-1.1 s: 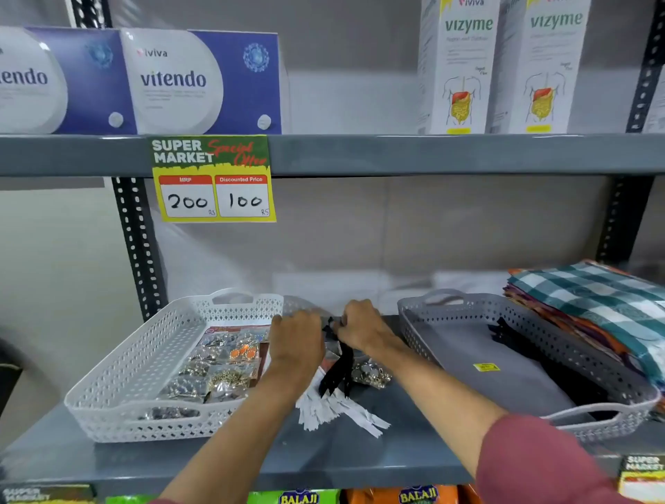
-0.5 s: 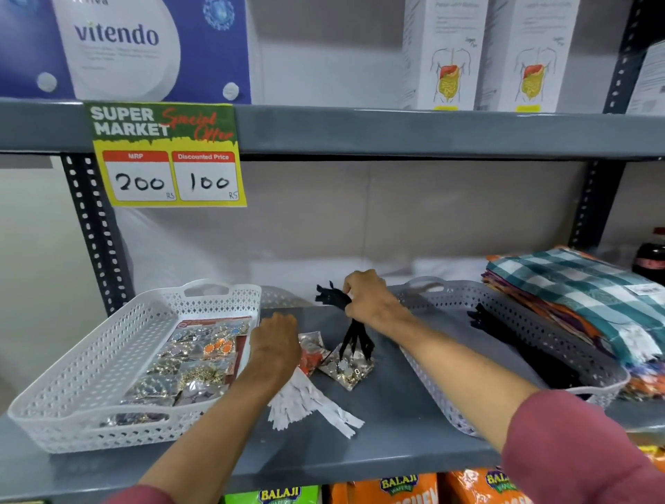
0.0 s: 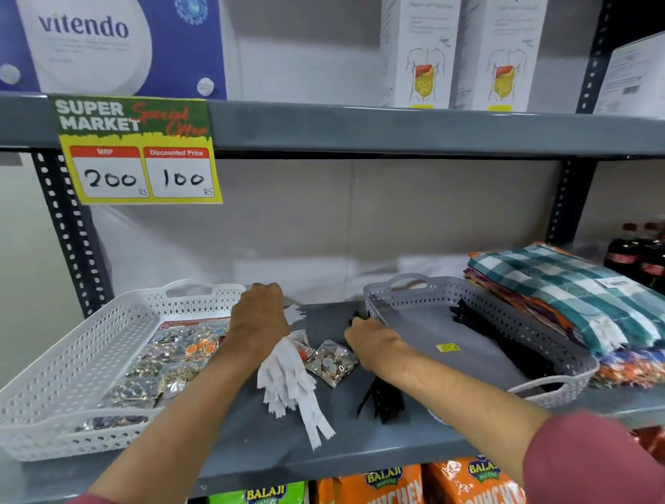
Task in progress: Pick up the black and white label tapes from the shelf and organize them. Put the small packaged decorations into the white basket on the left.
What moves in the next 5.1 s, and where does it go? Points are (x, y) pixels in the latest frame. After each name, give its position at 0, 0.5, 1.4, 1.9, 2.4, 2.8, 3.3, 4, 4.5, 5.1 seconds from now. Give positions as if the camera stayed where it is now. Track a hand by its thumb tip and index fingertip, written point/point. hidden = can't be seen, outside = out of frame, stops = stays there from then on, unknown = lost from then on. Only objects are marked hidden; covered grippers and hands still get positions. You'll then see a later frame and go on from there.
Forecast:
black label tape bundle: (382, 393) (400, 423) (400, 423) (400, 423) (400, 423) hidden hidden hidden hidden hidden
white label tape bundle: (288, 372) (390, 378) (361, 334) stops
packet of gold decorations: (331, 363) (331, 363) (330, 366) (264, 364) (255, 366) (255, 370) (270, 348) (168, 315) (186, 319) (186, 319)
packet of orange decorations: (302, 352) (302, 352) (271, 352) (247, 348) (247, 348) (247, 348) (247, 348) (247, 348) (247, 348) (259, 343)
packet of silver decorations: (298, 338) (298, 338) hidden hidden hidden hidden hidden hidden hidden (286, 328)
left hand: (292, 328)/(275, 309) (372, 337)/(366, 344) (276, 345)/(287, 334) (245, 291)/(263, 287) (270, 318)/(276, 309) (259, 347)/(285, 348) (254, 323)/(264, 324) (143, 308)/(162, 309) (230, 297)/(233, 295) (265, 329)/(269, 322)
right hand: (372, 346)/(358, 333) (383, 290)/(385, 299) (309, 364)/(318, 340) (245, 350)/(260, 334) (291, 309)/(292, 304) (280, 374)/(292, 370) (293, 345)/(292, 347) (226, 308)/(214, 306) (279, 304)/(270, 302) (288, 326)/(289, 324)

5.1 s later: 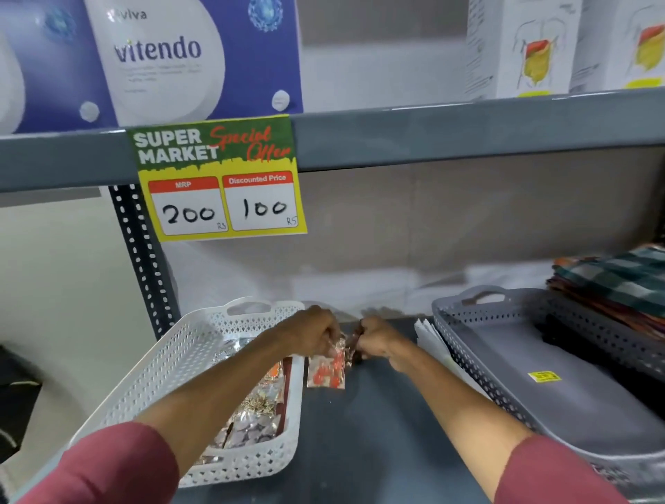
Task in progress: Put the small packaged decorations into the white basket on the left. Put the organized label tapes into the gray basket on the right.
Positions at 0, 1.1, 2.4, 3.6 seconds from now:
black label tape bundle: hidden hidden (502, 450) (583, 392)
white label tape bundle: (442, 355) (442, 355) (373, 402) (527, 394)
packet of orange decorations: (326, 369) (220, 376) stops
packet of silver decorations: (349, 349) (258, 363) stops
left hand: (329, 352)/(333, 344) (235, 353)/(237, 336) (369, 346)/(369, 357) (512, 353)/(499, 344)
right hand: (352, 348)/(352, 345) (272, 346)/(269, 343) (449, 384)/(440, 363) (561, 376)/(549, 359)

